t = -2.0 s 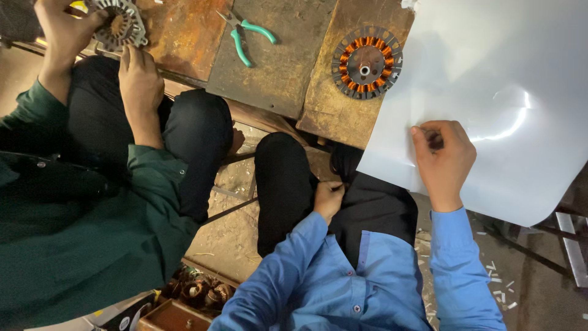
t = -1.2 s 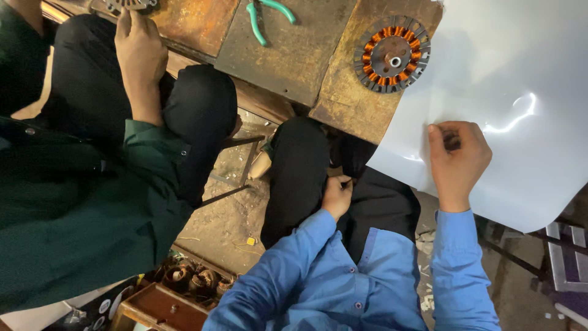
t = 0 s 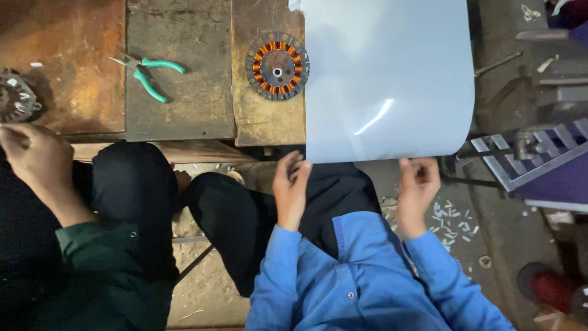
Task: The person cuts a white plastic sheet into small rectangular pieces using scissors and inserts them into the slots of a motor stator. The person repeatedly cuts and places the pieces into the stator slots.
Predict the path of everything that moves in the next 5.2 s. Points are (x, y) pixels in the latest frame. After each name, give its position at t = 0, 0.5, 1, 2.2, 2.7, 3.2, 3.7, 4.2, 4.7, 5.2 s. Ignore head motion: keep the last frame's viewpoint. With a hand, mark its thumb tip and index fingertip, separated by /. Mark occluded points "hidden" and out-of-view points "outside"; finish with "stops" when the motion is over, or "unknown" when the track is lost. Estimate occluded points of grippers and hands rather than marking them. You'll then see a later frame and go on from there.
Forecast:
large white plastic sheet: (388, 78) (354, 60) (366, 81) (350, 90) (377, 76) (399, 61) (400, 78) (418, 63) (396, 63) hidden
metal scissors with dark handles: hidden hidden hidden hidden hidden hidden (387, 162) (397, 159) (417, 154) (404, 159)
crumpled white cloth: (295, 5) (295, 5) (295, 5) (295, 5) (295, 5) (295, 5) (295, 5) (413, 138) (386, 143) (398, 55)
left hand: (304, 164)/(298, 156) (321, 156)/(325, 162) (318, 167)/(317, 174) (292, 158)/(297, 164) (328, 167)/(336, 170) (354, 131)/(365, 144) (343, 158)/(349, 161) (388, 113)/(394, 112) (386, 120)/(386, 112) (382, 11)/outside
right hand: (403, 155)/(411, 159) (374, 148)/(387, 133) (399, 144)/(395, 146) (355, 169)/(349, 173) (382, 170)/(395, 150) (358, 95)/(363, 79) (391, 159)/(411, 142) (415, 149)/(417, 142) (389, 152)/(420, 127) (416, 190)/(399, 181)

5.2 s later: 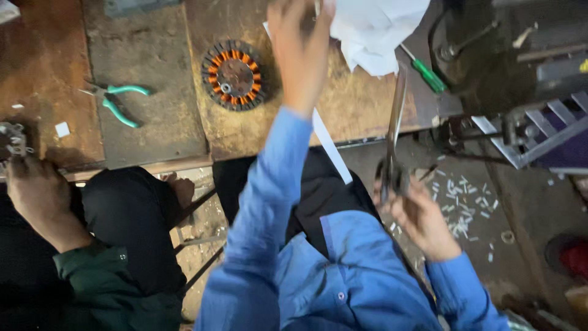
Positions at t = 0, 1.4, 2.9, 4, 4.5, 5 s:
metal scissors with dark handles: (392, 152) (373, 204) (376, 200) stops
left hand: (331, 3)/outside (339, 180)/(345, 174) (329, 169)/(334, 168) (320, 163)/(326, 158) (313, 159)/(320, 156) (314, 157)/(320, 152)
right hand: (408, 184)/(391, 175) (375, 245)/(378, 232) (377, 239)/(382, 232) (382, 238)/(387, 234) (381, 235)/(388, 230) (381, 237)/(386, 229)

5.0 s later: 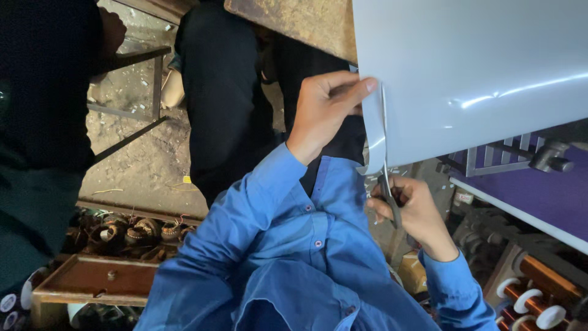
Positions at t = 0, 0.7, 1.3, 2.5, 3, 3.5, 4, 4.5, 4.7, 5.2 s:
large white plastic sheet: (469, 69) (475, 70) (479, 75) (496, 88) (502, 94) (498, 111) (496, 109) (481, 98) (478, 98) (482, 90)
metal scissors with dark handles: (386, 165) (387, 156) (392, 150) (395, 104) (397, 101) (382, 130) (376, 136) (377, 127) (373, 129) (372, 122)
long curled white plastic strip: (374, 138) (375, 147) (378, 145) (386, 165) (382, 162) (372, 157) (357, 162) (393, 198) (359, 175) (365, 158)
left hand: (370, 88)/(373, 86) (371, 96)/(373, 96) (371, 77)/(374, 77) (381, 92)/(386, 91) (385, 95)/(387, 95) (385, 70)/(384, 70) (384, 84)/(384, 83) (384, 68)/(383, 68) (374, 70)/(373, 69) (376, 48)/(375, 47)
right hand: (368, 203)/(373, 198) (371, 193)/(372, 182) (370, 195)/(371, 182) (367, 182)/(368, 180) (364, 180)/(365, 173) (356, 183)/(362, 180) (349, 184)/(354, 175) (351, 176)/(358, 162) (345, 177)/(350, 164) (338, 177)/(346, 165)

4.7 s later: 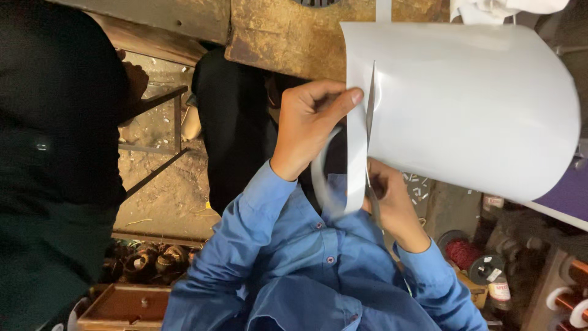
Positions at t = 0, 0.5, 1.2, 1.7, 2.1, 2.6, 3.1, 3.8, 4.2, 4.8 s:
large white plastic sheet: (469, 109) (470, 101) (479, 92) (504, 74) (504, 74) (498, 70) outside hidden hidden hidden
metal scissors with dark handles: (368, 147) (367, 140) (365, 80) (394, 65) (410, 43) (430, 37) (457, 143) (465, 108) (462, 103) (392, 117)
long curled white plastic strip: (353, 193) (356, 177) (359, 150) (369, 89) (362, 102) (351, 104) (351, 104) (374, 114) (358, 146) (310, 82)
flat white plastic strip: (383, 11) (383, 11) (383, 11) (383, 11) (383, 11) (383, 11) outside outside stops
left hand: (357, 96)/(357, 95) (354, 78)/(355, 75) (354, 25)/(357, 26) (357, 54)/(360, 54) (362, 109)/(353, 94) (368, 139)/(368, 128) outside (348, 127)/(352, 122) (364, 165)/(356, 150) (383, 86)/(383, 75)
right hand: (345, 195)/(350, 181) (340, 194)/(347, 182) (341, 153)/(349, 144) (371, 103)/(377, 100) (378, 78)/(384, 82) (404, 86)/(397, 93) (400, 211)/(400, 201) (397, 138)/(416, 120) (392, 135)/(407, 126) (366, 156)/(376, 149)

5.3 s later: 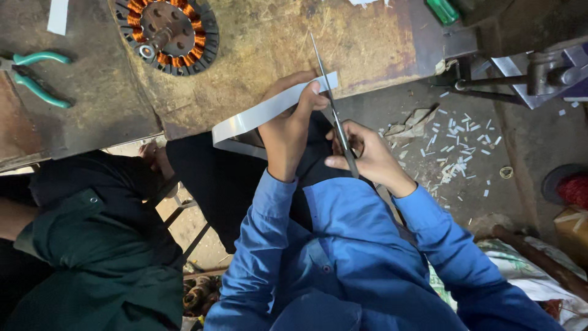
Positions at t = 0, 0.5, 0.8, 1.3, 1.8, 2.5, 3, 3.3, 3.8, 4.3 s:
metal scissors with dark handles: (333, 109) (333, 107) (330, 113) (327, 114) (329, 120) (328, 114) stops
right hand: (327, 165)/(331, 141) (326, 165)/(334, 150) (327, 170)/(331, 150) (322, 167)/(332, 155) (322, 167)/(329, 147) (324, 169)/(332, 161) (323, 169)/(331, 161) (322, 168)/(329, 150) (322, 169)/(330, 154) (320, 168)/(329, 156)

